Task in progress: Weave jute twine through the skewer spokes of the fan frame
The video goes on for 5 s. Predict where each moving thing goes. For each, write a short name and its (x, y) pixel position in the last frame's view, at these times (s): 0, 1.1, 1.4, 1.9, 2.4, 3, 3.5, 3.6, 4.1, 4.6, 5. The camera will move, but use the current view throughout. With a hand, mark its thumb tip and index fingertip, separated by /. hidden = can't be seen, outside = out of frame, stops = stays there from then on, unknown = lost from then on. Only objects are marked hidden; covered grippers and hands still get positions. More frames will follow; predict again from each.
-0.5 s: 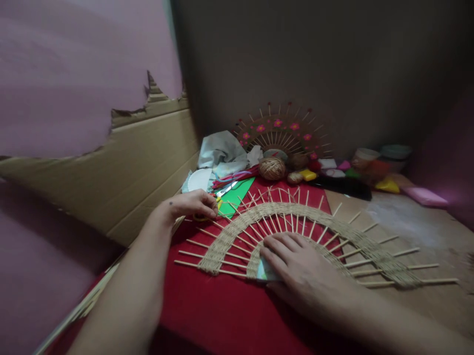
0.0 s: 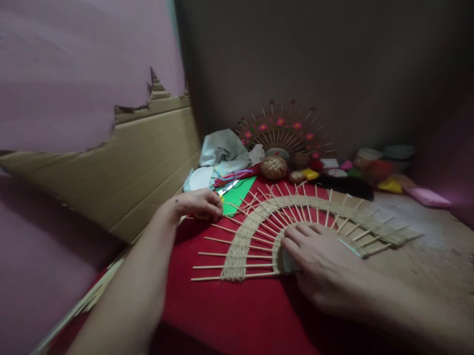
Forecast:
woven skewer fan frame: (298, 227) (313, 232) (313, 231) (315, 231) (315, 233) (317, 233) (319, 240) (318, 241) (310, 237) stops
jute twine strand: (236, 209) (223, 223) (222, 226) (226, 232) (225, 240) (224, 246) (220, 248) (218, 249) (217, 240) stops
left hand: (221, 216)/(219, 218) (220, 226)/(215, 230) (217, 233)/(210, 239) (219, 247)/(219, 250) (220, 261)/(222, 260) (220, 255)/(214, 261) (216, 257)/(214, 263) (214, 257)/(214, 261) (211, 251)/(211, 254) (210, 251)/(207, 258) (207, 252)/(202, 255)
right hand: (300, 269)/(290, 261) (235, 233)/(236, 235) (237, 232)/(236, 234) (236, 232)/(238, 235) (233, 249)/(233, 249) (238, 244)/(235, 247) (237, 293)/(233, 275) (229, 280)/(228, 268) (230, 255)/(233, 253) stops

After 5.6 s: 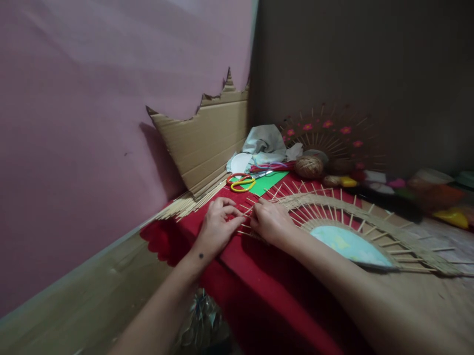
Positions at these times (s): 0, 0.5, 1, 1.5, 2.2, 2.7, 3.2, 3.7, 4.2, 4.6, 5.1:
woven skewer fan frame: (327, 223) (329, 224) (325, 224) (325, 224) (324, 223) (323, 224) (322, 226) (322, 226) (321, 226) (330, 223) (318, 218)
jute twine strand: (248, 212) (248, 214) (246, 221) (243, 221) (248, 219) (241, 224) (237, 221) (241, 222) (242, 219) (250, 216) (283, 197)
left hand: (243, 217)/(241, 220) (241, 220)/(240, 226) (239, 228)/(241, 227) (232, 224)/(234, 227) (232, 225)/(235, 228) (232, 225)/(235, 228) (231, 226)/(233, 223) (240, 227)/(240, 222) (243, 223)/(243, 225) (241, 215)/(239, 221) (243, 219)/(241, 227)
right hand: (254, 217)/(256, 218) (259, 228)/(253, 232) (250, 230)/(251, 233) (251, 226)/(253, 229) (266, 215)/(264, 219) (249, 229)/(248, 231) (242, 236)/(245, 239) (242, 235)/(241, 236) (241, 234)/(242, 237) (255, 215)/(253, 210) (330, 164)/(326, 170)

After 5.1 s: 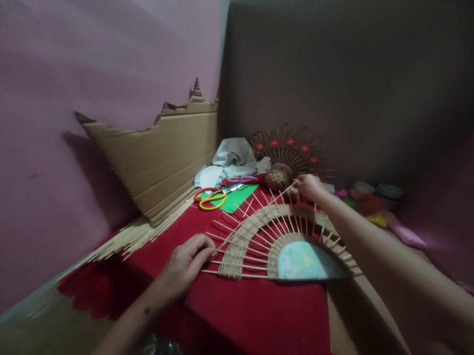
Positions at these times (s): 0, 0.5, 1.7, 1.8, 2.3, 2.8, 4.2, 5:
woven skewer fan frame: (289, 238) (289, 239) (289, 242) (290, 242) (289, 240) (297, 243) (301, 241) (290, 237)
jute twine strand: (256, 215) (251, 214) (201, 239) (200, 239) (210, 249) (253, 260) (252, 261) (283, 207)
left hand: (214, 247)/(212, 257) (212, 249)/(212, 251) (192, 255)/(190, 244) (191, 255)/(187, 243) (202, 270)/(202, 256) (233, 295)/(248, 291) (240, 277)/(245, 277) (236, 274)/(242, 274)

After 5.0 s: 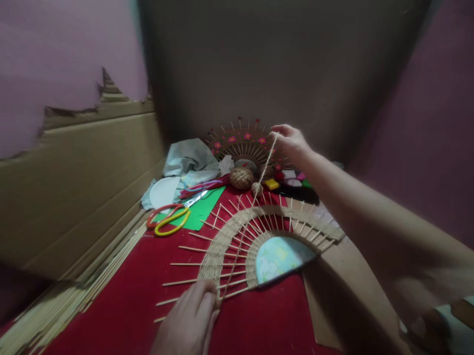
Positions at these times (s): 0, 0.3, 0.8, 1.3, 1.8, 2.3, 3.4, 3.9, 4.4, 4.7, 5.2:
woven skewer fan frame: (263, 240) (263, 237) (262, 238) (262, 238) (270, 245) (274, 251) stops
jute twine strand: (250, 212) (252, 208) (247, 252) (248, 251) (228, 260) (218, 285) (206, 306) (195, 302) (181, 305) (171, 294) (184, 289)
right hand: (272, 133)/(271, 129) (276, 125)/(269, 119) (271, 181)/(264, 182) (279, 176)/(272, 173) (242, 334)/(232, 322) (218, 300)/(214, 300) (215, 309)/(217, 315) (210, 321)/(212, 316) (214, 323)/(216, 319) (214, 323)/(216, 318) (218, 331)/(217, 328)

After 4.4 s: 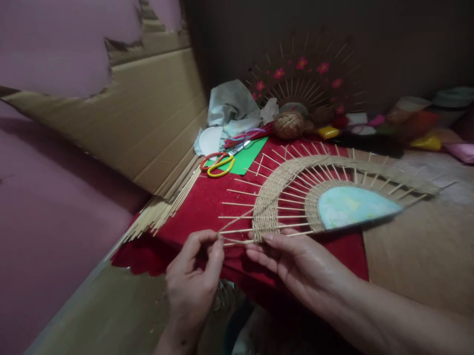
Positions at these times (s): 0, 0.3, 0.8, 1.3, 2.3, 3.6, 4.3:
jute twine strand: (234, 221) (226, 213) (235, 211) (251, 229) (248, 228) (240, 222) (268, 189)
left hand: (220, 240)/(216, 239) (218, 232)/(214, 235) (218, 226)/(219, 222) (249, 216)/(254, 223) (246, 217)/(248, 215) (232, 207)/(230, 207) (263, 191)/(269, 195)
right hand: (263, 237)/(265, 235) (264, 237)/(265, 234) (268, 242)/(267, 240) (272, 243)/(262, 231) (274, 235)/(268, 246) (274, 240)/(267, 250) (273, 237)/(264, 243)

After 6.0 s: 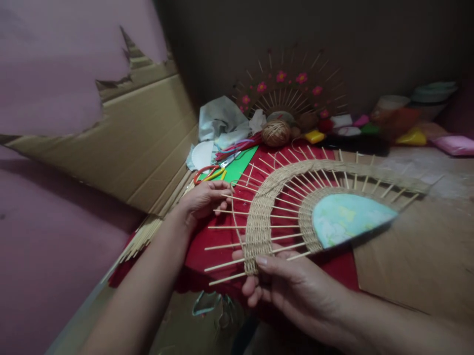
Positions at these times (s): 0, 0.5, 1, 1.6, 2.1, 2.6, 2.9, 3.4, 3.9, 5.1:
woven skewer fan frame: (326, 195) (325, 196) (324, 194) (297, 185) (297, 185) (297, 185) (293, 186) (292, 187) (294, 188) (296, 190)
jute twine strand: (233, 210) (260, 186) (259, 177) (254, 161) (251, 170) (249, 172) (249, 165) (249, 166) (246, 164) (244, 165)
left hand: (233, 196)/(232, 192) (259, 190)/(258, 195) (254, 186)/(255, 187) (246, 165)/(246, 169) (245, 176)/(246, 179) (245, 173)/(249, 176) (241, 172)/(246, 175) (242, 183)/(244, 185) (246, 182)/(244, 188) (248, 183)/(249, 181)
right hand: (256, 260)/(238, 260) (257, 260)/(239, 261) (257, 254)/(247, 258) (250, 290)/(233, 283) (244, 288)/(238, 286) (251, 176)/(251, 178) (250, 154)/(253, 164) (254, 162)/(260, 165) (251, 156)/(254, 158) (242, 158)/(244, 160)

